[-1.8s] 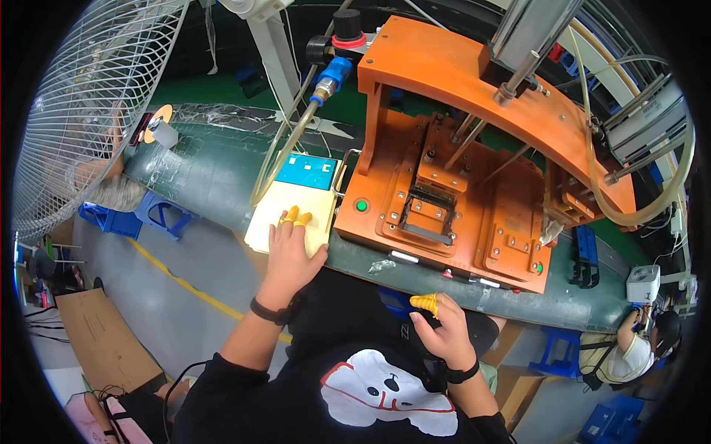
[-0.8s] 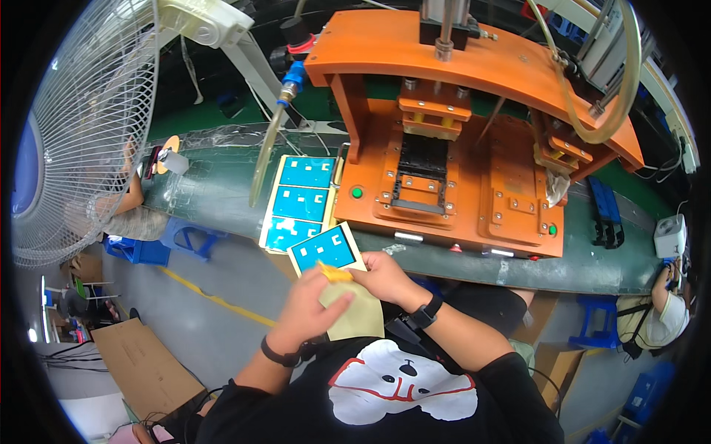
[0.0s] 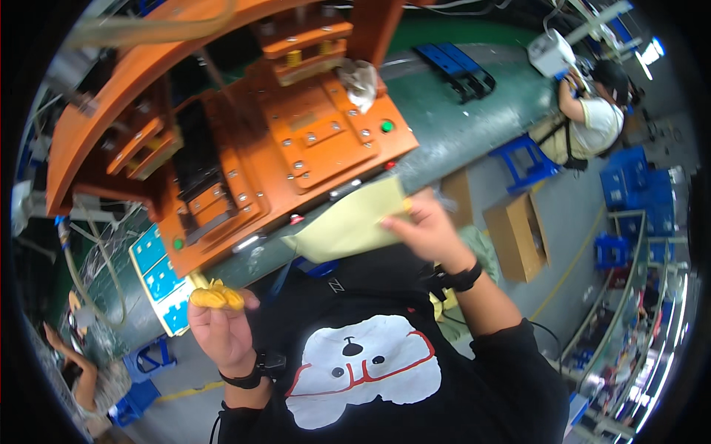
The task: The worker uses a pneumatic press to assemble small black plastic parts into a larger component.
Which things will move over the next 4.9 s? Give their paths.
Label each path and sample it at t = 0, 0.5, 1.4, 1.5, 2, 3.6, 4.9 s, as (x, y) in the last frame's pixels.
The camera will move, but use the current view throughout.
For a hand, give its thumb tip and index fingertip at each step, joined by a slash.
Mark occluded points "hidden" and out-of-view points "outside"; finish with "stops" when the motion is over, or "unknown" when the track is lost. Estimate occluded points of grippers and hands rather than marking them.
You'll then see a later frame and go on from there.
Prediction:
yellow backing sheet: (350, 220) (468, 290) hidden hidden hidden hidden hidden
blue adhesive film: (287, 280) (324, 286) (258, 314) (247, 309) (209, 180) (204, 162) (204, 162)
black plastic frame: (201, 172) (201, 172) (203, 192) (198, 186) (473, 132) hidden hidden
black frame with blue film: (447, 73) (447, 73) (447, 73) (447, 73) (447, 73) (447, 73) (429, 53)
black frame with blue film: (465, 68) (465, 68) (465, 68) (465, 68) (465, 68) (465, 68) (452, 55)
left hand: (218, 313)/(217, 296) (276, 294)/(276, 271) (255, 316)/(244, 289) (222, 294)/(213, 266) (179, 158)/(175, 143) (207, 250)/(181, 223) (197, 275)/(175, 241)
right hand: (385, 224)/(378, 218) (459, 311)/(455, 315) (237, 226)/(226, 217) (240, 205)/(229, 198) (510, 175)/(501, 163) (364, 72)/(364, 74) (450, 77)/(457, 77)

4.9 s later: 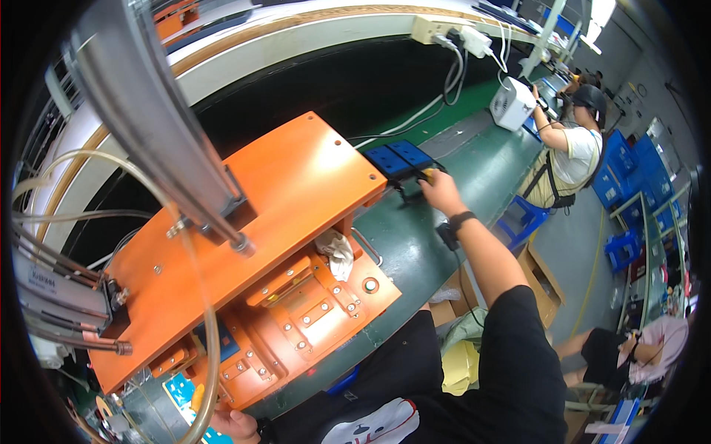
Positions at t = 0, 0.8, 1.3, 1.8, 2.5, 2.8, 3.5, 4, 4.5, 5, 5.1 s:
black frame with blue film: (396, 170) (308, 168) (292, 174) (292, 174) hidden hidden hidden hidden hidden hidden hidden
black frame with blue film: (418, 161) (327, 157) (338, 142) (339, 140) (351, 139) hidden hidden hidden hidden hidden hidden
left hand: (234, 418)/(206, 388) (234, 422)/(208, 392) (231, 420)/(196, 389) (233, 413)/(198, 388) (226, 407)/(196, 383) (226, 394)/(203, 366) (230, 382)/(204, 365) (223, 376)/(202, 365) (227, 383)/(203, 372) stops
right hand: (421, 183)/(428, 179) (324, 179)/(331, 174) (343, 158)/(346, 159) (345, 159)/(350, 159) (350, 151)/(357, 152) (353, 151)/(357, 157) (416, 253)/(434, 228) (414, 246)/(432, 229) stops

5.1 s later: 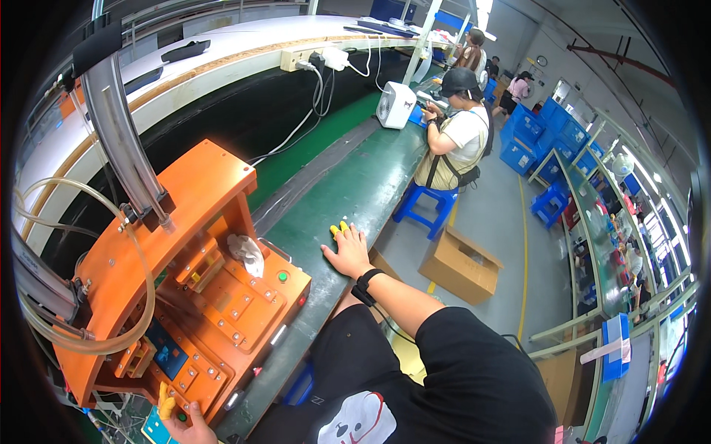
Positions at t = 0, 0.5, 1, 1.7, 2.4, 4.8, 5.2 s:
left hand: (192, 401)/(168, 394) (193, 401)/(169, 394) (194, 404)/(166, 394) (197, 404)/(175, 397) (202, 403)/(180, 399) outside (228, 443)/outside

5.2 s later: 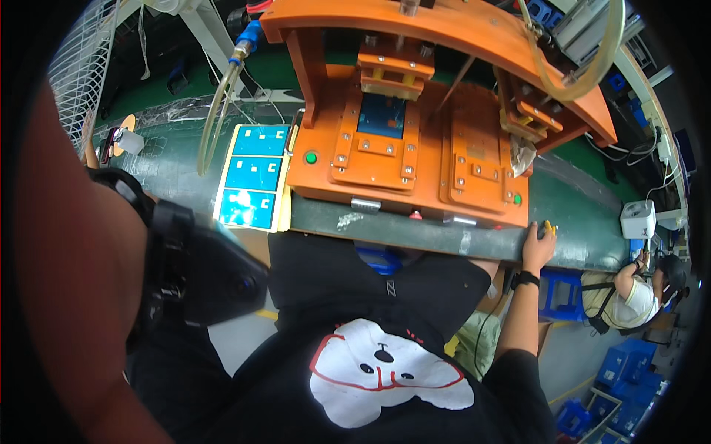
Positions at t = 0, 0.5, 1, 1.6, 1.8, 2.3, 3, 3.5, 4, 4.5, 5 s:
left hand: (335, 222)/(279, 162) (323, 204)/(269, 128) (366, 196)/(314, 99) (293, 159)/(241, 43) (275, 170)/(227, 50) (212, 206)/(155, 68) (341, 178)/(341, 138) (341, 176)/(336, 142) (344, 175)/(333, 149) (340, 179)/(333, 157) (324, 165)/(324, 134)

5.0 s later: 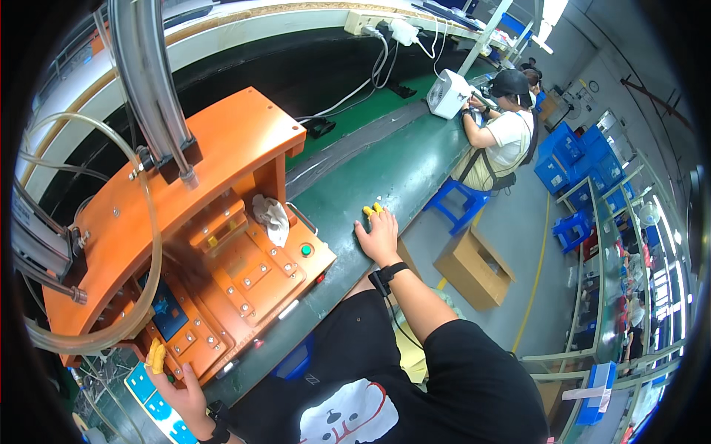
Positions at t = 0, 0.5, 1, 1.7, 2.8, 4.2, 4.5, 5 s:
black plastic frame: (315, 125) (315, 125) (302, 129) (372, 182) (143, 391) (177, 344) stops
left hand: (182, 368)/(160, 350) (174, 372)/(155, 356) (182, 375)/(162, 357) (179, 362)/(162, 347) (170, 367)/(160, 353) (212, 424)/(185, 415) (223, 426)/(191, 413) (219, 423)/(189, 415)
right hand: (358, 225)/(368, 212) (344, 212)/(353, 200) (310, 155)/(307, 139) (371, 168)/(370, 168) (228, 372)/(212, 369) (238, 432)/(207, 415) (224, 427)/(193, 401) (226, 427)/(196, 404)

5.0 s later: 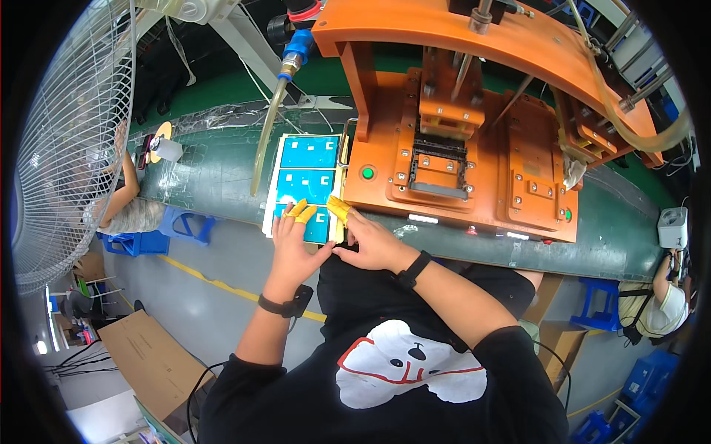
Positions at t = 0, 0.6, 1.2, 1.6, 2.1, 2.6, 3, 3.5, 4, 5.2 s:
blue adhesive film: hidden hidden hidden hidden (595, 240) (603, 219) (604, 171) hidden hidden hidden
blue adhesive film: (302, 223) (259, 196) (351, 285) (428, 173) (422, 121) (404, 117) (438, 124) (438, 124) (438, 124) hidden
black plastic frame: (440, 161) (440, 161) (443, 146) (538, 229) (597, 255) (604, 233) (607, 183) hidden hidden hidden
black plastic frame: hidden hidden hidden hidden hidden hidden hidden hidden (618, 195) (434, 156)
left hand: (330, 244)/(315, 212) (239, 196)/(227, 184) (304, 264)/(312, 235) (402, 130)/(396, 109) (403, 87)/(405, 69) (367, 84)/(368, 72) (373, 176)/(380, 143) (394, 185)/(380, 143) (395, 190)/(383, 145) (395, 172)/(400, 146)
right hand: (337, 253)/(335, 212) (335, 254)/(329, 214) (438, 200)/(445, 185) (596, 289)/(589, 268) (597, 311)/(598, 298) (598, 285)/(595, 274) (610, 215)/(604, 209) (558, 135)/(557, 121) (637, 212)/(634, 205) (430, 197)/(438, 141)

